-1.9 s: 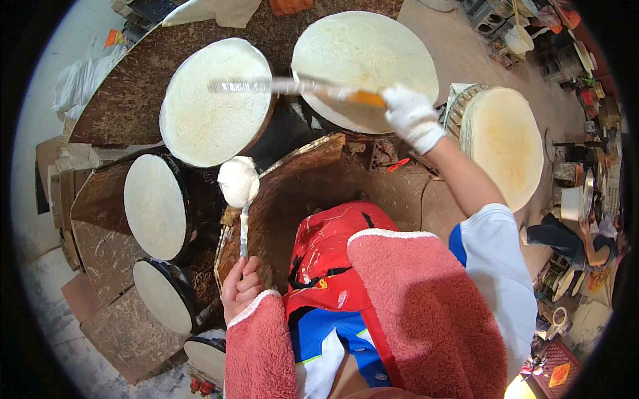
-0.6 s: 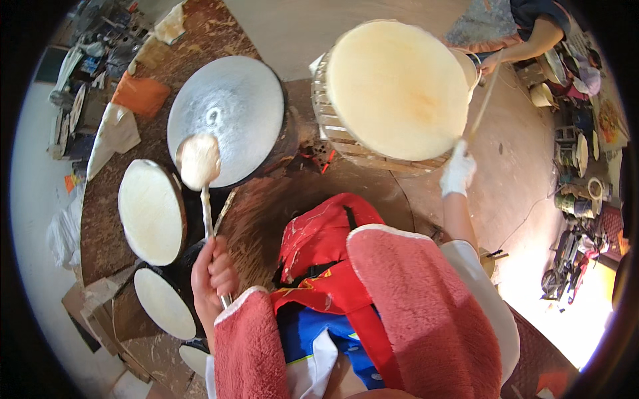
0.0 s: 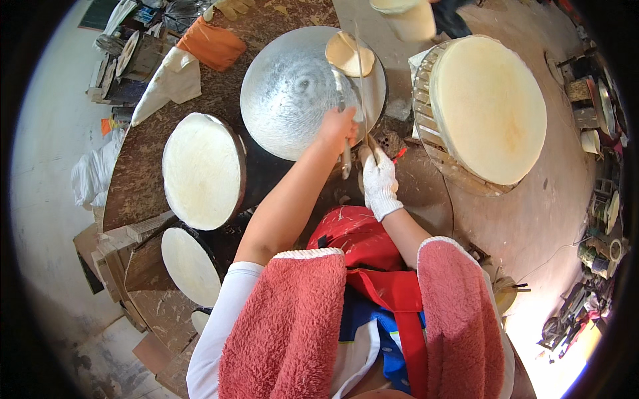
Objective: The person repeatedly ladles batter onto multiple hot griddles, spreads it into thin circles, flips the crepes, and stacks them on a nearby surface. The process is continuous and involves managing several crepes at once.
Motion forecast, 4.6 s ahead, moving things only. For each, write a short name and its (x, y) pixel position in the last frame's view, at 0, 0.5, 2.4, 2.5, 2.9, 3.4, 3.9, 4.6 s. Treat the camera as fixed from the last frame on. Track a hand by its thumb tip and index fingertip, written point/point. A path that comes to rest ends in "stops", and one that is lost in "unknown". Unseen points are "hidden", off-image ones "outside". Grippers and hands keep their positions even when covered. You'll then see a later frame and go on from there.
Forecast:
metal ladle: (340, 90) (208, 70) (181, 221) (182, 222) (203, 252) (200, 244) (182, 276) (181, 280)
long wooden spreader blade: (363, 100) (330, 54) (302, 82) (301, 68) (304, 106) (312, 140) (279, 148) (283, 133)
left hand: (350, 108)/(345, 114) (224, 86)/(221, 106) (209, 237)/(217, 255) (210, 240)/(218, 257) (232, 267)/(243, 280) (226, 261)/(234, 278) (207, 290)/(213, 303) (200, 290)/(205, 302)
right hand: (368, 150)/(373, 139) (331, 103)/(338, 97) (353, 88)/(356, 83) (353, 79)/(356, 75) (366, 96)/(361, 92) (379, 151)/(373, 140) (282, 181)/(287, 183) (291, 168)/(287, 176)

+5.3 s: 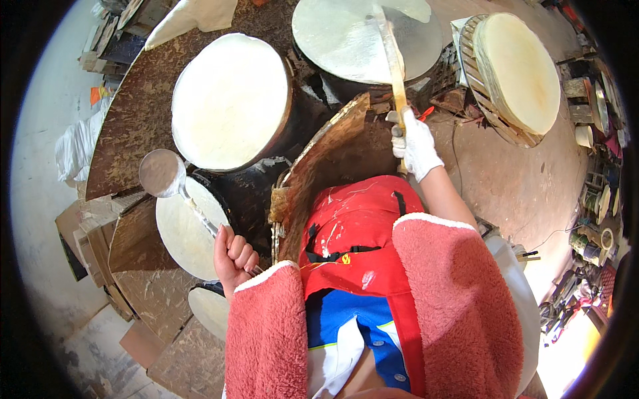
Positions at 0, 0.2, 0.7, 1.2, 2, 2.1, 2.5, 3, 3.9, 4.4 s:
metal ladle: (191, 203) (199, 199) (237, 168) (277, 147) (284, 100) (304, 86) (336, 75) (337, 50) (333, 71) (258, 224)
long wooden spreader blade: (394, 72) (403, 68) (424, 58) (436, 73) (433, 52) (405, 44) (401, 47) (388, 56) (409, 106) (412, 35)
left hand: (220, 227)/(225, 246) (229, 222)/(236, 244) (272, 201)/(278, 227) (309, 181)/(318, 209) (316, 139)/(320, 166) (328, 126)/(328, 153) (347, 101)/(337, 119) (346, 63)/(348, 72) (335, 95)/(343, 111) (282, 245)/(292, 255)
right hand: (409, 109)/(393, 120) (409, 104)/(391, 113) (442, 105)/(429, 116) (465, 110)/(456, 126) (451, 95)/(446, 109) (432, 90)/(426, 101) (429, 95)/(424, 105) (429, 105)/(425, 112) (422, 116)/(421, 114) (428, 93)/(429, 86)

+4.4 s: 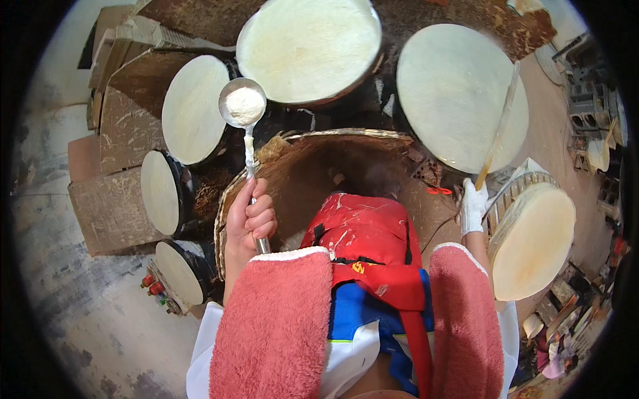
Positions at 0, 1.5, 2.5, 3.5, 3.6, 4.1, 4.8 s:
metal ladle: (249, 148) (201, 187) (319, 259) (375, 337) (373, 330) (335, 396) outside
long wooden spreader blade: (499, 130) hidden (550, 299) (348, 344) (356, 340) (332, 384) (326, 387)
thin round crepe: (309, 48) (425, 17) (518, 245) hidden hidden hidden hidden
left hand: (252, 180)/(251, 194) (209, 213)/(211, 225) (310, 278)/(312, 296) (382, 332)/(387, 332) (376, 323)/(381, 326) (338, 392)/(346, 394) outside
right hand: (465, 178)/(471, 175) (531, 11)/(529, 14) (517, 308)/(512, 307) (351, 333)/(352, 328) (360, 334)/(359, 327) (340, 377)/(343, 371) (328, 362)/(322, 377)

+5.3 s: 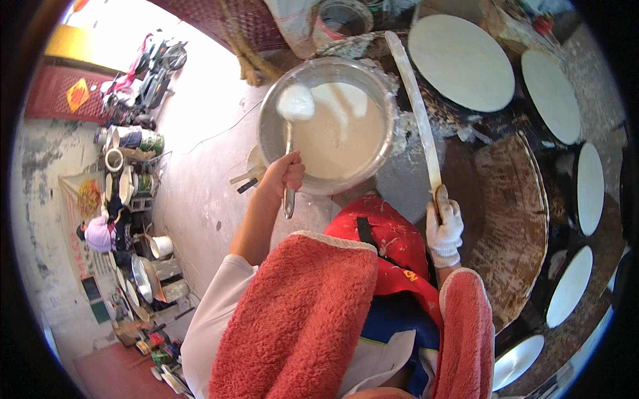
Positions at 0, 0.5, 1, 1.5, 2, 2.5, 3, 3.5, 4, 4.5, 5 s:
metal ladle: (290, 138) (450, 160) (546, 348) (523, 393) (500, 371) (548, 371) (561, 359) (577, 326) (585, 315) (586, 309) (584, 301)
long wooden spreader blade: (419, 118) (510, 249) (449, 376) (466, 386) (486, 369) (494, 376) (502, 371) (513, 366) (518, 358) (521, 353) (521, 348)
left hand: (296, 150)/(291, 164) (427, 171)/(417, 179) (542, 339)/(543, 338) (521, 388)/(528, 384) (494, 368)/(497, 365) (540, 366)/(542, 360) (559, 351)/(563, 347) (574, 318)/(575, 317) (579, 310)/(579, 312) (579, 307)/(578, 310) (574, 302)/(573, 308)
right hand: (433, 207)/(441, 188) (462, 280)/(476, 278) (434, 359)/(431, 361) (468, 362)/(461, 364) (490, 348)/(484, 349) (499, 360)/(495, 358) (505, 354)/(497, 354) (506, 357)/(500, 356) (497, 361)/(495, 360) (494, 367)/(494, 364) (492, 370)/(493, 367)

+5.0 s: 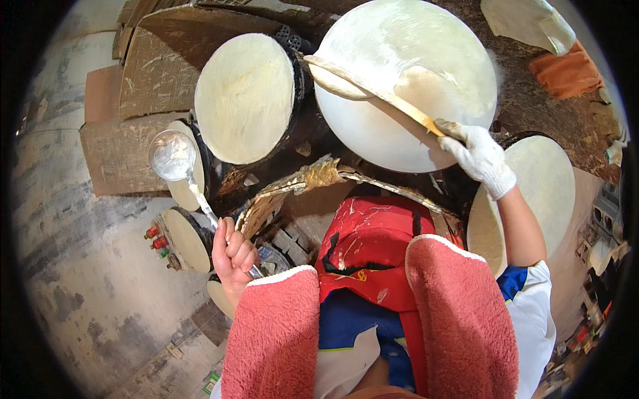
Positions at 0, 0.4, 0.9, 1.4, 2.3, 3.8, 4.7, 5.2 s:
metal ladle: (198, 196) (196, 197) (171, 188) (164, 190) (183, 184) (247, 144) (346, 101) (336, 114)
long wooden spreader blade: (375, 94) (365, 102) (366, 119) (365, 128) (420, 146) (454, 131) (412, 108) (403, 105)
left hand: (220, 221)/(223, 238) (215, 221)/(219, 239) (186, 209)/(187, 223) (177, 207)/(177, 221) (194, 204)/(191, 220) (257, 178)/(252, 196) (350, 122)/(344, 136) (336, 119)/(324, 130)
right hand: (444, 141)/(440, 123) (424, 151)/(420, 132) (348, 187)/(350, 186) (344, 163)/(338, 160) (411, 205)/(397, 204) (431, 192)/(427, 188) (413, 182)/(415, 180) (396, 184)/(396, 179)

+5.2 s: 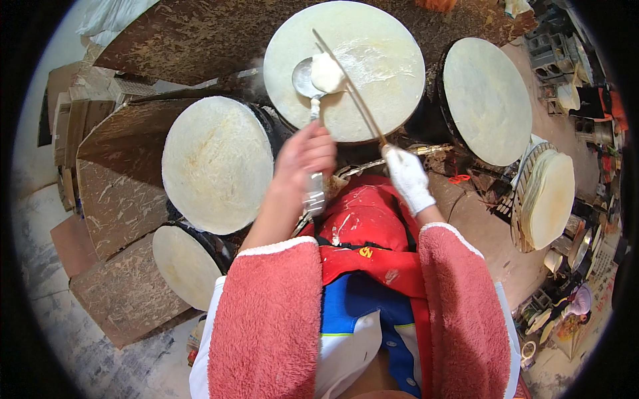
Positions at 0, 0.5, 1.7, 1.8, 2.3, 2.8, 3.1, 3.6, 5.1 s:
metal ladle: (315, 112) (280, 154) (209, 351) (216, 336) (231, 321) (288, 282) (370, 254) (414, 252) (405, 346)
long wooden spreader blade: (351, 90) (421, 53) (191, 222) (184, 233) (186, 69) (613, 138) (604, 225) (568, 228) (400, 348)
thin round crepe: (218, 165) (218, 165) (218, 165) (214, 164) (218, 102) (511, 84) (565, 172) (545, 187) hidden
left hand: (316, 117)/(314, 129) (282, 184)/(284, 203) (241, 362)/(253, 366) (242, 352)/(253, 359) (252, 335)/(259, 344) (289, 306)/(297, 320) (358, 283)/(362, 301) (404, 283)/(408, 299) (405, 344)/(413, 345)
right hand: (388, 151)/(383, 151) (425, 92)/(430, 84) (241, 227)/(233, 205) (227, 223)/(224, 208) (208, 110)/(220, 103) (602, 124)/(598, 126) (582, 223)/(579, 222) (541, 233)/(538, 237) (404, 347)/(400, 339)

